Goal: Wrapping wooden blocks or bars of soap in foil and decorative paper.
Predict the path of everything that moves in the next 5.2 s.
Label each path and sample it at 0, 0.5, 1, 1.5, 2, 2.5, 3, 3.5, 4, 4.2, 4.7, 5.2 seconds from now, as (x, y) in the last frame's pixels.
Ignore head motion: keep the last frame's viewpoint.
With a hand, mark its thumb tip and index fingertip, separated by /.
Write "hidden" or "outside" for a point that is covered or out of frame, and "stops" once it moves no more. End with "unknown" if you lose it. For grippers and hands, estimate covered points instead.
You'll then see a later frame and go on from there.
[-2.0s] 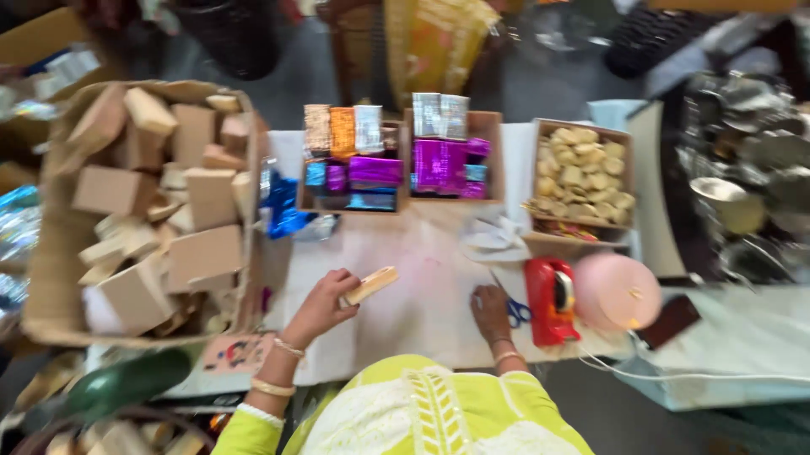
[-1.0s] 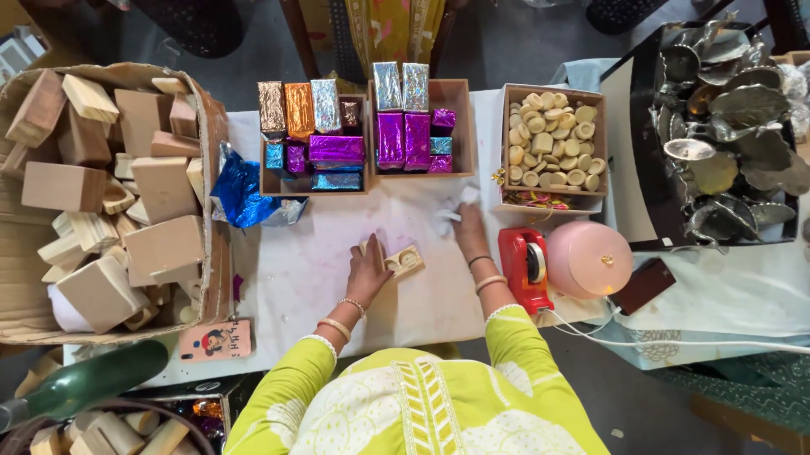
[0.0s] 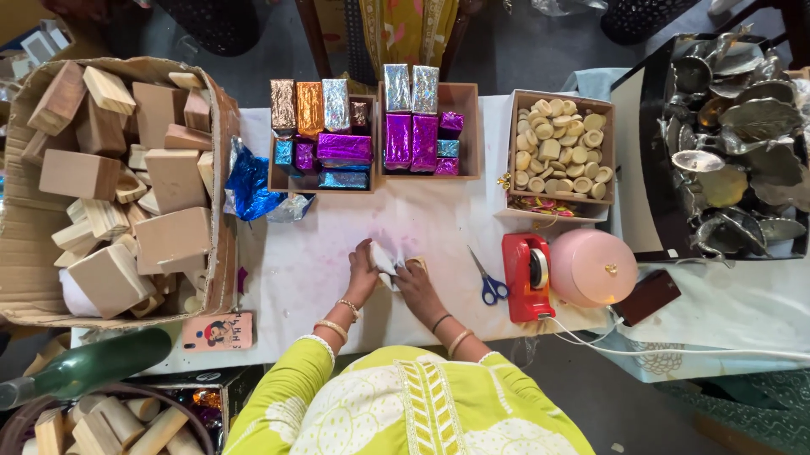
small wooden box with striped swivel lid: (402, 268) (415, 271) (387, 267) (406, 259) (416, 253) stops
white wiping cloth: (383, 262) (367, 253) (403, 267) (459, 240) (483, 215) (491, 224) stops
left hand: (379, 269)/(368, 237) (370, 263)/(375, 253) (377, 261)/(379, 250) (375, 250)/(368, 241) (373, 272)/(365, 244) (374, 271)/(368, 245) (374, 270)/(369, 245) (373, 270)/(368, 246) (371, 273)/(367, 249) (372, 271)/(367, 248) (371, 276)/(366, 254) (371, 278)/(367, 256)
right hand: (400, 286)/(393, 276) (378, 278)/(370, 257) (417, 289)/(406, 272) (468, 262)/(460, 238) (497, 220)/(502, 205) (529, 159)/(537, 148) (544, 166)/(549, 149) (532, 165)/(537, 148) (538, 165)/(536, 157) (547, 167)/(551, 163) (527, 170)/(536, 153) (516, 178)/(532, 173)

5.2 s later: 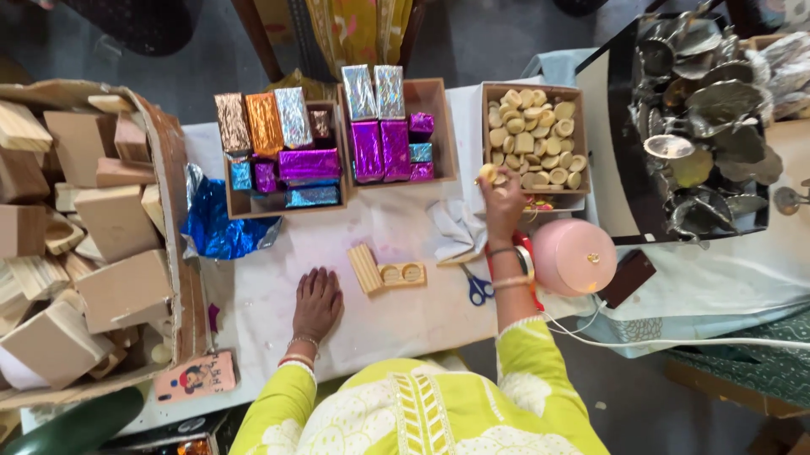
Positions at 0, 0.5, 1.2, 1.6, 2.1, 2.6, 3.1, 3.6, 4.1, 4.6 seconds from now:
small wooden box with striped swivel lid: (385, 272) (385, 272) (385, 272) (385, 272) (385, 272) (385, 272) (371, 271) (384, 273) (407, 275) (401, 263)
small round wooden cup: (489, 173) (411, 273) (411, 273) (411, 272) (411, 272) (411, 272) (411, 272) (411, 272) hidden hidden
small round wooden cup: (499, 181) hidden hidden (383, 297) (388, 285) (388, 275) (388, 275) (388, 274) hidden hidden
left hand: (339, 294)/(332, 271) (337, 295)/(330, 271) (338, 295)/(330, 273) (339, 294)/(332, 272) (339, 296)/(332, 273) (339, 296)/(332, 274) (339, 295)/(331, 273) (351, 295)/(333, 269) (401, 286)/(394, 257) (393, 276)/(389, 248)
right hand: (480, 177)/(496, 170) (409, 285)/(417, 265) (398, 283)/(384, 265) (391, 311)/(376, 302) (393, 301)/(383, 294) (397, 292)/(383, 279) (373, 301)/(363, 275) (414, 285)/(424, 264) stops

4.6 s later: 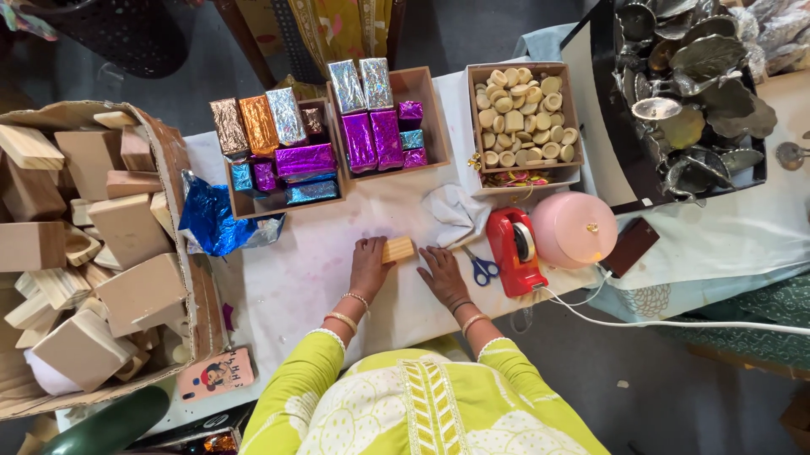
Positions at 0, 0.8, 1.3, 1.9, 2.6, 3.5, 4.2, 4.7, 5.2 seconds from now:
small wooden box with striped swivel lid: (397, 249) (378, 243) stops
crumpled orange foil sheet: (220, 444) (220, 444) (220, 444) (201, 440) outside outside (274, 340) (247, 334) hidden
purple and silver foil sheet: hidden hidden hidden hidden hidden (216, 423) (309, 315) (380, 264) (400, 263)
left hand: (393, 264)/(386, 237) (311, 344)/(303, 323) (227, 429)/(190, 433) (182, 446)/(184, 441) (233, 446)/(215, 446) (191, 449)/(175, 444) (281, 326)/(275, 311) (247, 317)/(240, 307) (216, 431)/(201, 423)
right hand: (419, 269)/(421, 247) (421, 254)/(420, 240) (423, 251)/(421, 237) (423, 251)/(421, 235) (425, 248)/(423, 233) (425, 246)/(423, 229) (344, 286)/(338, 256) (380, 248)/(377, 245) (404, 251)/(406, 240)

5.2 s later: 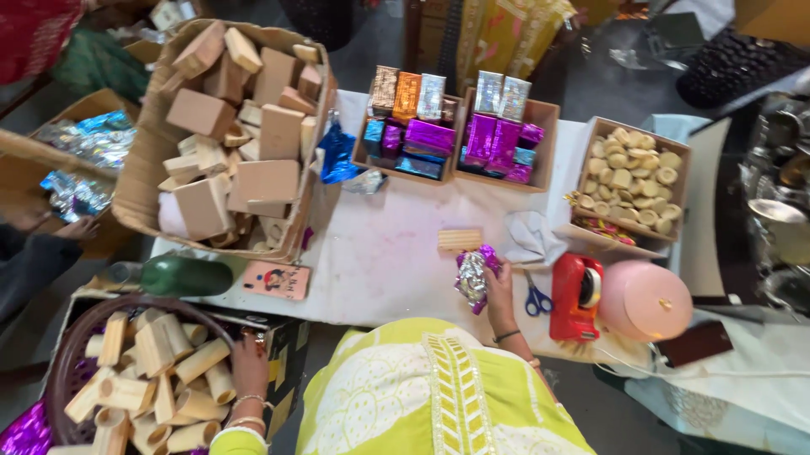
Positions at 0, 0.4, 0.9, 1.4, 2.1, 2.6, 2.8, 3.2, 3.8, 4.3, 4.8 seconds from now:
purple and silver foil sheet: (476, 277) (472, 285) (474, 288) (477, 286) (472, 276) (455, 269) (467, 266) (466, 266) (461, 270) (457, 273) (453, 266)
left hand: (260, 349)/(254, 335) (258, 346)/(252, 342) (266, 330)/(271, 339) (363, 292)/(349, 293) (463, 265)/(460, 253) (449, 259)/(449, 251) (462, 265)/(464, 250) (458, 270)/(455, 242) (444, 242)/(444, 237) (433, 235)/(431, 237) (418, 231)/(416, 232)
right hand: (485, 268)/(489, 259) (480, 273)/(484, 265) (486, 277)/(489, 272) (487, 269)/(497, 259) (513, 263)/(496, 265) (490, 267)/(489, 262) (465, 274)/(485, 247) (488, 267)/(487, 261) (481, 264)/(483, 265) (493, 267)/(488, 263) (499, 267)/(501, 259)

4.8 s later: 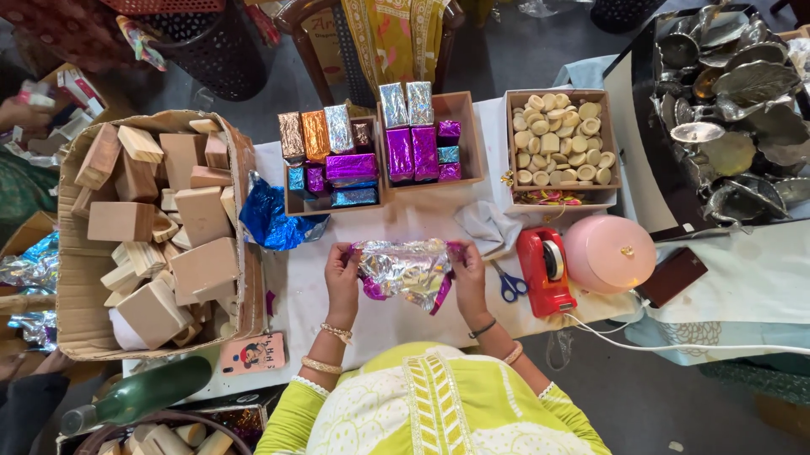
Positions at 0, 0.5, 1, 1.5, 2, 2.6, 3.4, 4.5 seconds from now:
purple and silver foil sheet: (405, 272) (413, 255) (412, 269) (384, 278) (376, 296) (393, 297) (399, 291) (401, 293)
left hand: (358, 250)/(357, 252) (374, 256)/(359, 236) (389, 278)/(382, 269) (384, 272)/(387, 269) (377, 264)/(379, 269) (376, 272)/(375, 271) (394, 278)/(396, 278) (401, 276)/(403, 275)
right hand: (450, 257)/(449, 248) (441, 260)/(452, 240) (446, 262)/(444, 251) (417, 275)/(419, 250) (402, 291)/(401, 276) (420, 270)/(421, 271) (416, 284)/(426, 280) (410, 287)/(414, 275)

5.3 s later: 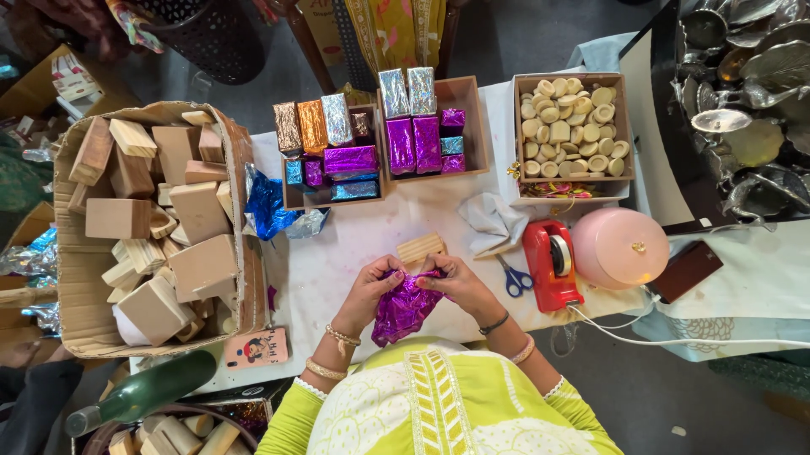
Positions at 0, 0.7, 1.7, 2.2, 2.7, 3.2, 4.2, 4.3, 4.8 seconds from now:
purple and silver foil sheet: (404, 305) (400, 304) (408, 302) (418, 307) (432, 304) (434, 304) (452, 274) (444, 295) (424, 289)
left hand: (400, 275)/(402, 275) (402, 268)/(403, 276) (405, 267)/(409, 273) (416, 281)/(414, 275) (424, 281)/(423, 282) (423, 284)/(425, 281) (412, 275)/(408, 270) (419, 278)/(417, 270) (417, 264)/(422, 259)
right hand: (419, 284)/(428, 284) (415, 277)/(412, 271) (426, 282)/(433, 260) (427, 288)/(430, 276) (442, 286)/(447, 274) (451, 279)/(454, 269) (488, 239)/(499, 235) (487, 245)/(504, 227) (444, 269)/(450, 265)

